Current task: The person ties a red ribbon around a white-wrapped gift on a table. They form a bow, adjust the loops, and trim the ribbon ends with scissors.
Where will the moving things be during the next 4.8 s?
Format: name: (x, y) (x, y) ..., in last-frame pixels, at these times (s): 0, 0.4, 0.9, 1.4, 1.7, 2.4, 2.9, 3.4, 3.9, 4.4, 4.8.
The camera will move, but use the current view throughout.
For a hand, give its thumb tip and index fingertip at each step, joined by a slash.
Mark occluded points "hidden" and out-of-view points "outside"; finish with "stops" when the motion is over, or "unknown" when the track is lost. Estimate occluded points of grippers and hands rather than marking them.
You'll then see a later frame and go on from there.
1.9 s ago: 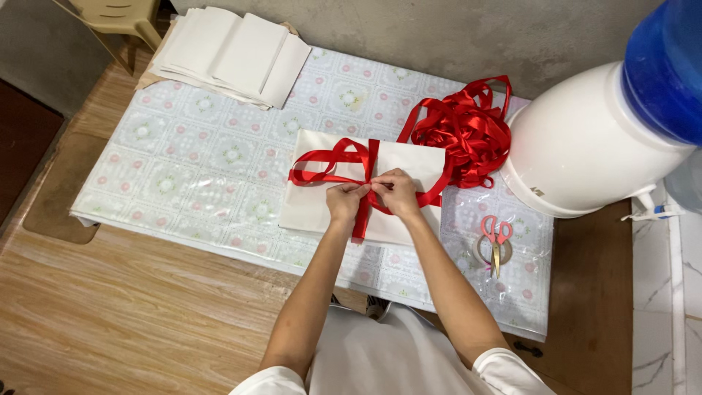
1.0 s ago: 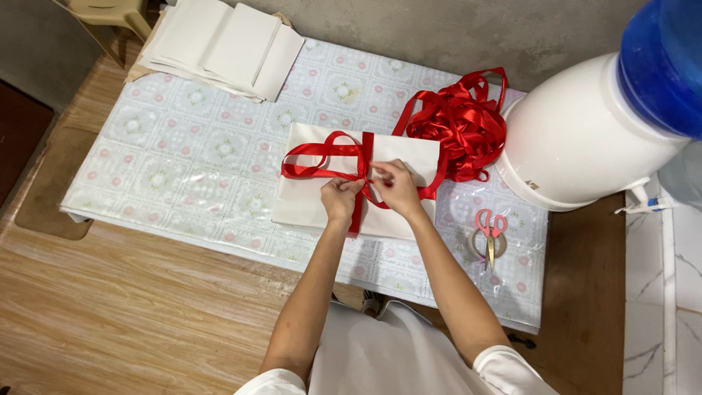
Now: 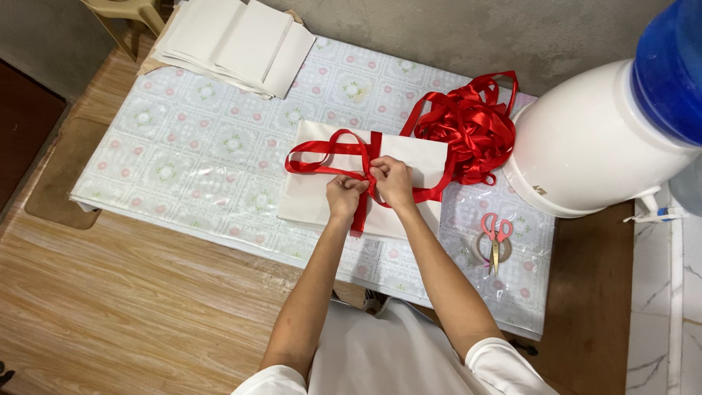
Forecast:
left hand: (368, 182)/(362, 180) (366, 182)/(362, 180) (366, 182)/(365, 178) (362, 183)/(364, 182) (366, 182)/(364, 177) (367, 187)/(362, 181) (367, 190)/(361, 177) (369, 191)/(361, 175) (366, 184)/(360, 176) (366, 183)/(363, 181) (354, 181)/(352, 179)
right hand: (373, 168)/(374, 163) (380, 173)/(384, 165) (373, 182)/(376, 176) (369, 177)/(373, 177) (372, 174)/(376, 177) (374, 170)/(377, 165) (380, 174)/(379, 172) (376, 178)/(378, 177) (378, 173)/(382, 179) (398, 167)/(398, 149) (417, 177)/(418, 161)

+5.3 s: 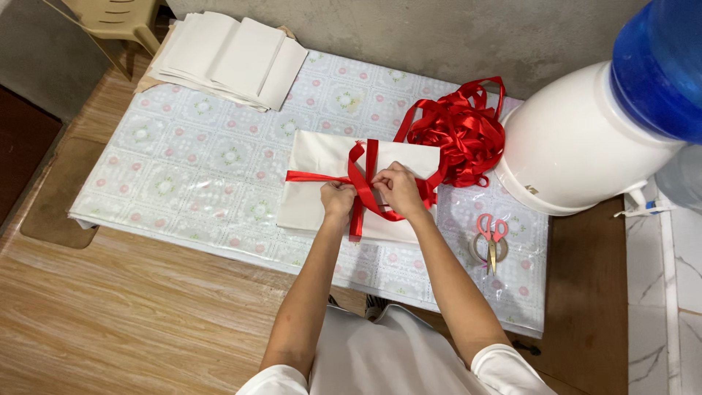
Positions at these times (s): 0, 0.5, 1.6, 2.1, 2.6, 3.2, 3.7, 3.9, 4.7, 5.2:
left hand: (356, 189)/(353, 186) (354, 190)/(353, 185) (359, 188)/(356, 181) (357, 189)/(355, 184) (343, 195)/(338, 201) (286, 193)/(284, 199) (350, 199)/(344, 184) (334, 194)/(336, 186) (364, 182)/(355, 179) (363, 185)/(359, 180)

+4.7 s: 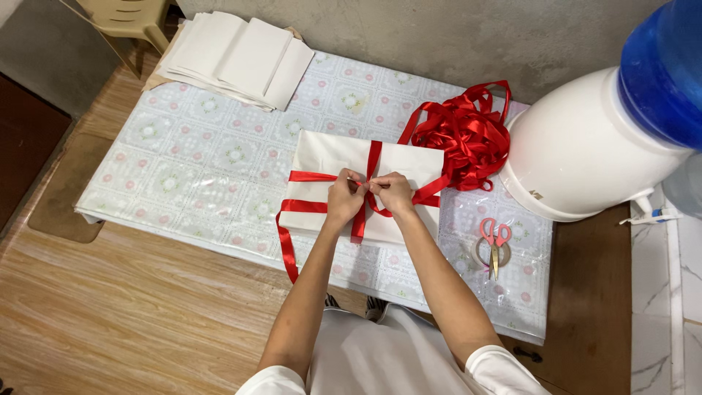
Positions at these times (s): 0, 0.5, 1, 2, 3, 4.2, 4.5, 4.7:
tangled pile of red ribbon: (465, 137) (465, 137) (465, 137) (465, 137) (465, 137) (465, 137) (460, 179) (454, 187)
right hand: (369, 186)/(371, 182) (369, 187)/(370, 186) (371, 187)/(372, 182) (391, 182)/(393, 182) (433, 211)/(440, 218) (435, 202)/(438, 195) (368, 226)/(363, 219) (365, 226)/(360, 218)

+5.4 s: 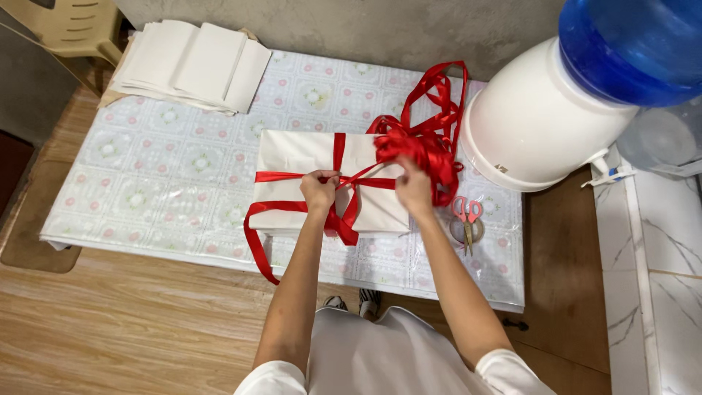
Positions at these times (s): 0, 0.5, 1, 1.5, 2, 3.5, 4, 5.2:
left hand: (335, 177)/(335, 174) (335, 179)/(335, 175) (335, 178)/(335, 175) (336, 178)/(335, 173) (335, 177)/(335, 176) (331, 177)/(332, 173) (336, 179)/(328, 176) (366, 206)/(365, 192)
right hand: (403, 177)/(400, 153) (395, 159)/(392, 157) (385, 169)/(383, 167) (393, 173)/(388, 162) (357, 194)/(347, 188) (391, 177)/(388, 149) (352, 191)/(343, 180) (378, 201)/(368, 182)

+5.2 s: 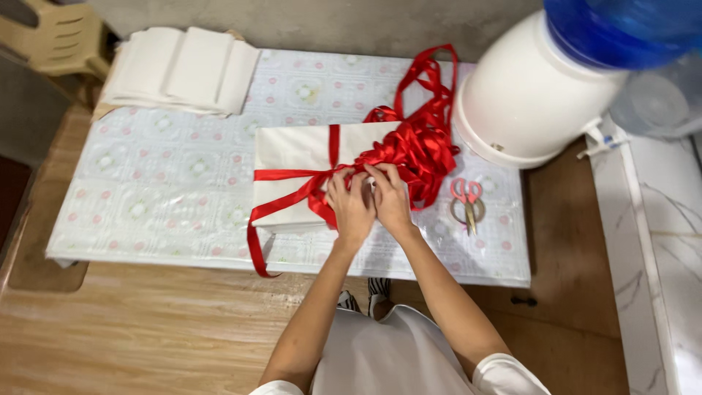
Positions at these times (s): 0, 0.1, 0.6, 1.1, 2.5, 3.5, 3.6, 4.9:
pink-handled scissors: (468, 203) (468, 203) (459, 193) (462, 198) (364, 146) (382, 145) (377, 142) (357, 149)
left hand: (367, 190)/(365, 176) (386, 194)/(386, 180) (447, 222)/(457, 201) (460, 209)/(476, 192) (353, 162)/(355, 157) (357, 152)/(358, 152) (357, 155)/(358, 153) (349, 165)/(346, 168)
right hand: (379, 185)/(368, 166) (399, 188)/(391, 168) (458, 214)/(452, 208) (472, 209)/(479, 194) (368, 152)/(371, 138) (371, 155)/(382, 142) (369, 148)/(379, 139) (358, 158)/(362, 145)

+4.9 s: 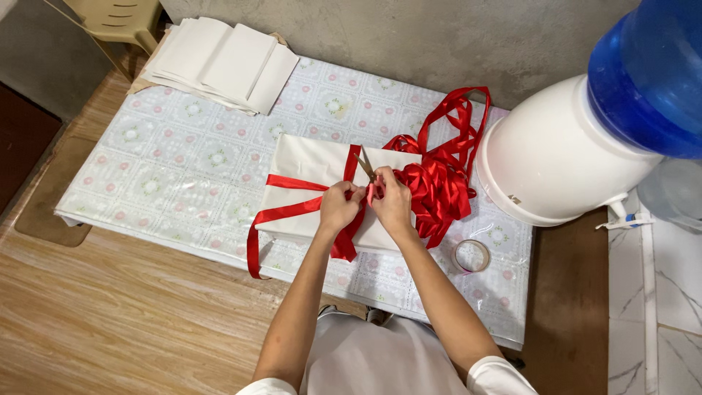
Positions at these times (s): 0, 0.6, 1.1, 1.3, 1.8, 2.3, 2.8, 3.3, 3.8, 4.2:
tangled pile of red ribbon: (438, 183) (438, 183) (438, 183) (438, 183) (438, 183) (438, 183) (437, 181) (447, 177) (453, 165) (457, 131)
pink-handled scissors: (372, 178) (377, 220) (371, 198) (371, 198) (371, 200) (376, 200) (410, 188) (473, 186) (473, 173) (501, 145)
left hand: (361, 191)/(357, 193) (358, 182)/(359, 180) (358, 185)/(359, 183) (358, 184)/(360, 184) (357, 185)/(360, 185) (357, 189)/(362, 189) (386, 202)/(391, 167) (445, 171)/(434, 174) (461, 176)/(453, 172) (473, 158)/(464, 145)
right hand: (371, 186)/(378, 175) (373, 216)/(369, 235) (367, 195)/(360, 208) (362, 199)/(363, 210) (359, 207)/(367, 213) (363, 199)/(366, 205) (410, 197)/(435, 171) (465, 175)/(460, 188) (465, 170)/(468, 167) (489, 147)/(500, 146)

